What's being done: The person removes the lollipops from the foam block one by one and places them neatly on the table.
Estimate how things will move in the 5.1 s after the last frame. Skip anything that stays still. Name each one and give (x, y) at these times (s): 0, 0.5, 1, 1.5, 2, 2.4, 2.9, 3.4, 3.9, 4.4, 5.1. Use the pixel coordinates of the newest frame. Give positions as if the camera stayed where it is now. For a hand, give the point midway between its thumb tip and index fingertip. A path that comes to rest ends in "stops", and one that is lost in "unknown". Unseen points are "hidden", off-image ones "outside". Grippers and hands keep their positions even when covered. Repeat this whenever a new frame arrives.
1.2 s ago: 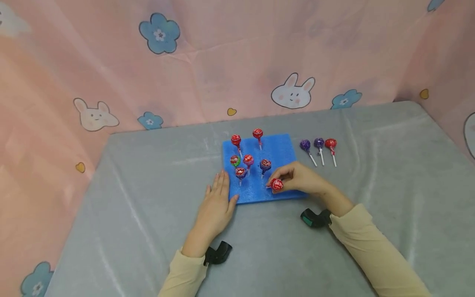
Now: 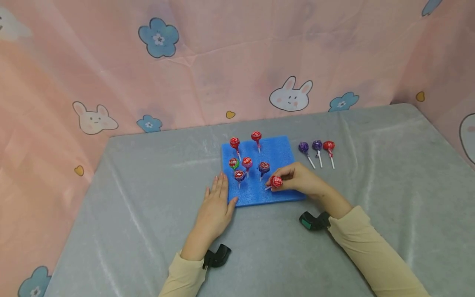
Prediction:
red lollipop: (276, 182) (277, 180) (277, 179) (278, 175) (279, 172) (282, 169) (290, 163) (311, 148) (336, 134) (354, 137) (343, 144)
right hand: (276, 185) (276, 185) (277, 183) (278, 180) (279, 180) (283, 177) (290, 171) (309, 156) (337, 144) (354, 145) (345, 150)

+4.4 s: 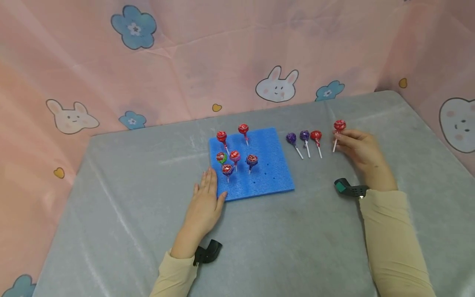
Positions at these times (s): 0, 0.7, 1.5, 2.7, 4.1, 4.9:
red lollipop: (339, 127) (330, 134) (327, 135) stops
right hand: (340, 135) (331, 140) (333, 141) (334, 141) (291, 145) (267, 159)

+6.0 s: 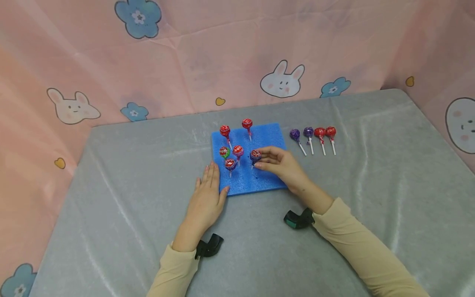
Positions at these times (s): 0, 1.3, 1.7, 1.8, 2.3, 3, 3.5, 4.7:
purple lollipop: (255, 156) (257, 156) (257, 156) (257, 156) (259, 154) (264, 150) (269, 146) (282, 140)
right hand: (263, 159) (263, 159) (264, 159) (264, 158) (265, 157) (270, 153) (275, 149) (290, 141)

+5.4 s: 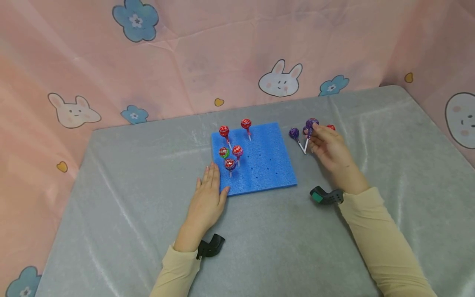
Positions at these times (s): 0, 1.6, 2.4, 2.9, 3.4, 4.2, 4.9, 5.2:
purple lollipop: (311, 125) (345, 127) (344, 129) (341, 132) (342, 132) (340, 136) stops
right hand: (319, 127) (349, 130) (350, 133) (349, 134) (348, 134) (351, 132) (323, 127) (288, 130)

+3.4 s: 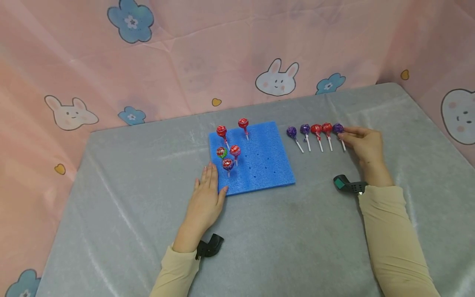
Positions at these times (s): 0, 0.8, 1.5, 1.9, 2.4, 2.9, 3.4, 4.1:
right hand: (345, 132) (348, 131) (320, 126) (285, 129) (259, 130) (254, 134) (254, 134) (257, 131)

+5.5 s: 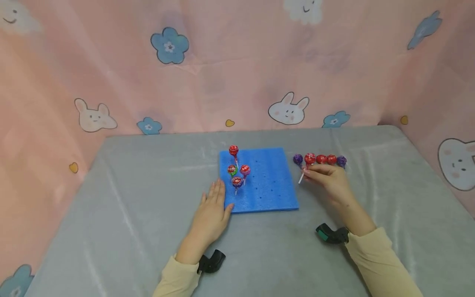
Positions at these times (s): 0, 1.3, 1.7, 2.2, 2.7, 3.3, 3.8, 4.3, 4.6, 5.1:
red lollipop: (310, 160) (312, 178) stops
right hand: (310, 170) (318, 188) (319, 190) (320, 190) (322, 191) (324, 190) (325, 186) (310, 178) (292, 173) (267, 170)

